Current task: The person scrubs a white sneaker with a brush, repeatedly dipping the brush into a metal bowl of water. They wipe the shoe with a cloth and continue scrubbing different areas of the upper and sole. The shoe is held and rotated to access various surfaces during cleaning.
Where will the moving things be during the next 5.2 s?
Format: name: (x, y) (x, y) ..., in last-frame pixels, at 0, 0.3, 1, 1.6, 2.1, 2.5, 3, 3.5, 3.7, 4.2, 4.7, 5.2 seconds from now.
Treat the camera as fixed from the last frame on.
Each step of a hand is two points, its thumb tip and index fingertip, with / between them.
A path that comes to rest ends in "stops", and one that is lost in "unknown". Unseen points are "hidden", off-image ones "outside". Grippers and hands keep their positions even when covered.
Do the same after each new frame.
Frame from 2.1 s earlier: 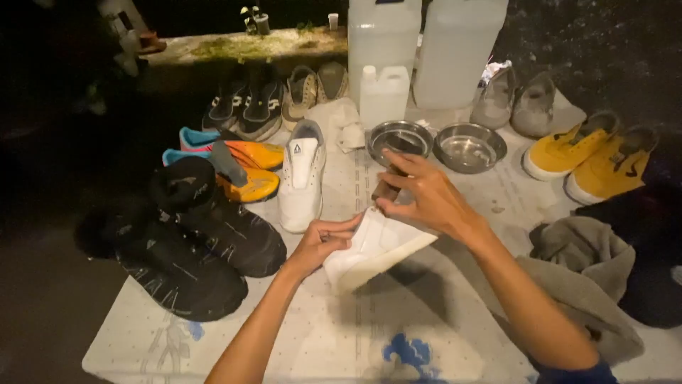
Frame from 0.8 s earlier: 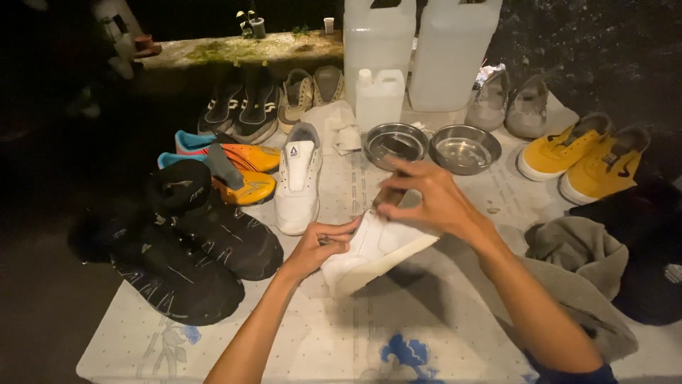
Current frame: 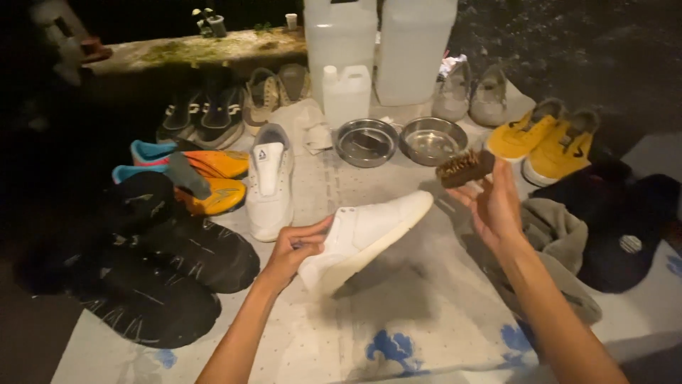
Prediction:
white sneaker: (364, 239) (356, 240) (357, 241) (355, 242) (348, 246) (353, 245) (347, 250) (349, 250) (350, 251) (351, 254) (344, 255) (357, 238)
wooden scrub brush: (465, 169) (456, 190) (444, 217) stops
gray cloth: (554, 247) (554, 247) (554, 247) (546, 243) (441, 249) (424, 265) (381, 246) (378, 255) (382, 253) (374, 266) (357, 278) (337, 294)
left hand: (324, 247)/(328, 218) (318, 246)/(319, 209) (318, 251)/(324, 215) (317, 250)/(323, 216) (316, 251)/(323, 216) (317, 253)/(324, 217) (321, 257)/(328, 222) (326, 258)/(331, 223) (326, 260)/(332, 225) (328, 264)/(333, 229) (324, 260)/(331, 226) (322, 255)/(328, 223)
right hand: (505, 159)/(499, 148) (485, 186)/(487, 185) (493, 258)/(507, 223) (551, 266)/(564, 243) (481, 242)/(469, 234) (433, 239)/(440, 223) (390, 201)/(403, 191) (394, 233)/(385, 208) (403, 228)/(396, 197) (376, 243)/(367, 220) (367, 225)/(360, 211) (345, 266)/(324, 270)

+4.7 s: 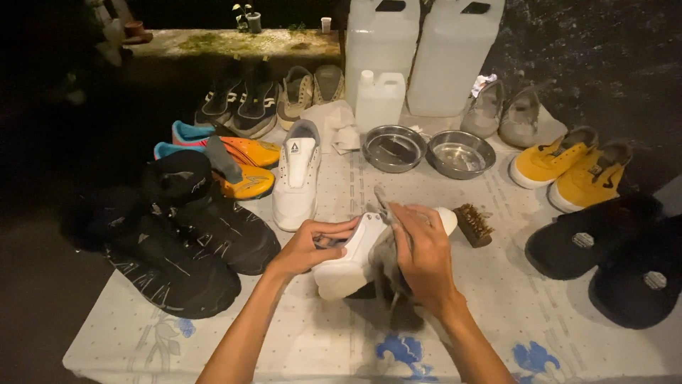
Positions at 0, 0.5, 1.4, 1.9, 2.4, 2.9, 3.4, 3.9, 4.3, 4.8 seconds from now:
white sneaker: (367, 250) (382, 235) (371, 241) (377, 236) (376, 234) (380, 235) (362, 247) (362, 246) (367, 249) (369, 250)
gray cloth: (391, 267) (372, 278) (389, 278) (392, 279) (392, 281) (362, 276) (383, 259) (387, 263) (391, 278) (391, 278)
right hand: (395, 223)/(390, 208) (371, 259)/(351, 259) (396, 244)/(381, 233) (390, 269)/(376, 264) (389, 261)/(370, 260) (371, 276)/(353, 267) (377, 227)/(369, 211) (398, 220)/(388, 206) (382, 240)/(382, 232) (386, 237)/(377, 231)

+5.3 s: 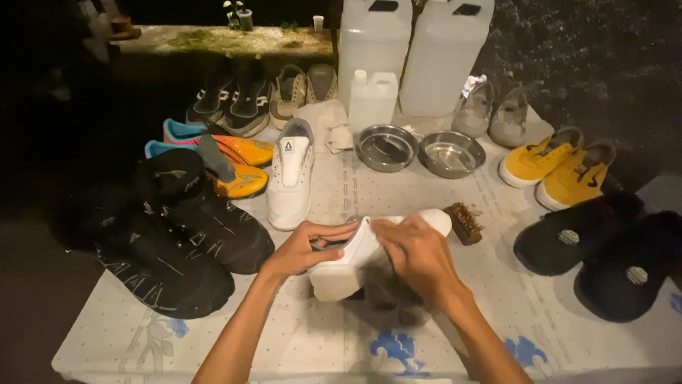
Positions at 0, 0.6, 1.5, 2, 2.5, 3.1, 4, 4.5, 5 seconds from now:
white sneaker: (364, 250) (378, 246) (388, 249) (381, 264) (381, 269) (378, 261) (377, 254) stops
wooden scrub brush: (462, 223) (462, 223) (465, 221) (498, 200) (406, 135) (378, 139) (391, 101) (402, 76) (397, 100)
gray cloth: (388, 282) (387, 310) (579, 289) stops
left hand: (347, 255)/(357, 224) (345, 253)/(356, 222) (356, 260)/(363, 216) (346, 256)/(358, 231) (345, 262)/(357, 238) (345, 256)/(355, 237) (345, 250)/(358, 212) (346, 249)/(359, 219) (345, 248)/(355, 217)
right hand: (380, 242)/(372, 233) (380, 288)/(366, 280) (460, 237)/(485, 205) (514, 192)/(529, 189) (396, 128)/(412, 114) (366, 149)/(378, 136) (389, 105)/(391, 87) (404, 78)/(408, 56) (396, 95)/(394, 96)

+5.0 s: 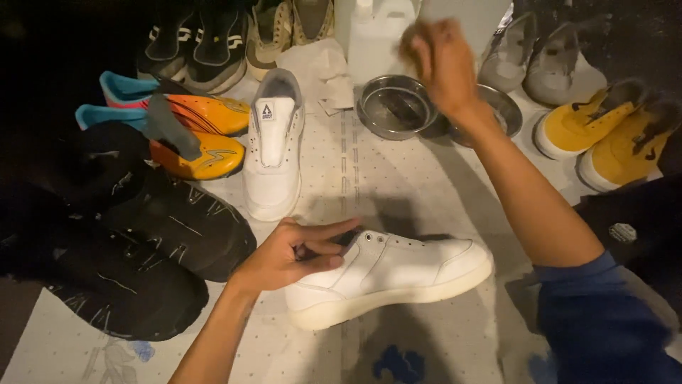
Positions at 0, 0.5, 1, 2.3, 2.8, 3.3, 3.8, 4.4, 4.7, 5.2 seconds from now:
white sneaker: (388, 272) (377, 267) (374, 267) (377, 269) (377, 269) (379, 269) (381, 271) (379, 270) stops
wooden scrub brush: (416, 45) (409, 96) (422, 46) (419, 30) (407, 85) (447, 62) (486, 102) (507, 67) (499, 92) (511, 91)
left hand: (344, 263)/(356, 220) (331, 252)/(341, 235) (337, 262)/(347, 215) (339, 259)/(343, 244) (340, 261)/(349, 234) (339, 264)/(351, 236) (342, 261)/(354, 231) (337, 260)/(333, 255) (338, 255)/(339, 245) (335, 258)/(343, 240)
right hand: (415, 39)/(411, 40) (398, 106)/(417, 99) (423, 54)/(430, 31) (417, 42)/(425, 31) (396, 89)/(404, 78) (436, 61)/(455, 45) (473, 105)/(481, 89) (499, 64)/(500, 57) (491, 90)/(499, 89) (503, 87)/(512, 74)

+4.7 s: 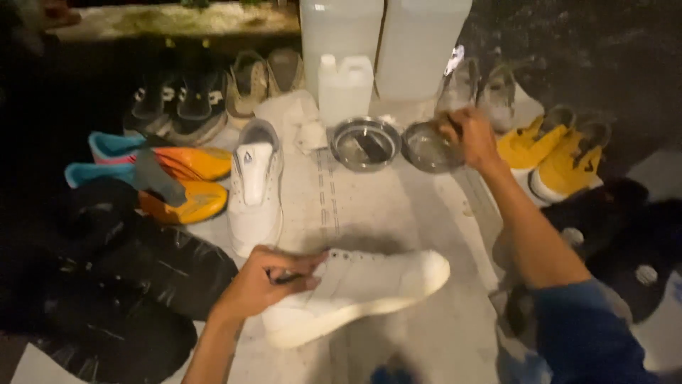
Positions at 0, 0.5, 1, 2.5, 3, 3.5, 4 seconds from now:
white sneaker: (356, 289) (354, 291) (350, 285) (366, 303) (370, 271) (364, 275) (361, 272)
wooden scrub brush: (449, 127) (457, 125) (449, 123) (482, 159) (476, 176) (415, 230) (409, 224)
left hand: (317, 284)/(317, 275) (314, 287)/(320, 270) (302, 292)/(313, 251) (332, 303)/(329, 278) (346, 272)/(340, 253) (340, 271)/(344, 255) (341, 270)/(345, 253)
right hand: (441, 126)/(448, 125) (450, 123)/(456, 112) (440, 126)/(448, 108) (497, 163)/(488, 158) (516, 167)/(490, 153) (395, 254)/(410, 210) (391, 242)/(406, 211)

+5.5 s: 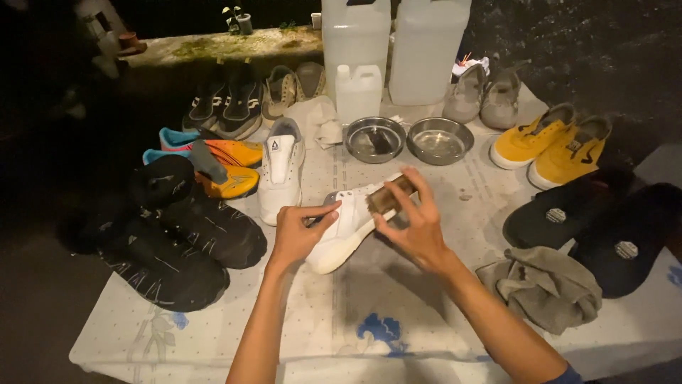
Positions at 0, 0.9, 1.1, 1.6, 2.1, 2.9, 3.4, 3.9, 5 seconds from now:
white sneaker: (353, 221) (349, 218) (349, 218) (353, 221) (355, 221) (362, 221) (361, 219) (360, 220) (367, 221)
wooden scrub brush: (391, 195) (390, 198) (387, 201) (376, 213) (405, 185) (414, 175) (424, 176) (419, 184) (404, 167)
right hand: (376, 211)/(386, 183) (374, 216)/(386, 193) (372, 221)/(381, 196) (366, 241)/(367, 210) (389, 205)/(401, 178) (399, 194)/(408, 165) (413, 189)/(425, 162) (409, 196)/(418, 168) (394, 179)/(393, 160)

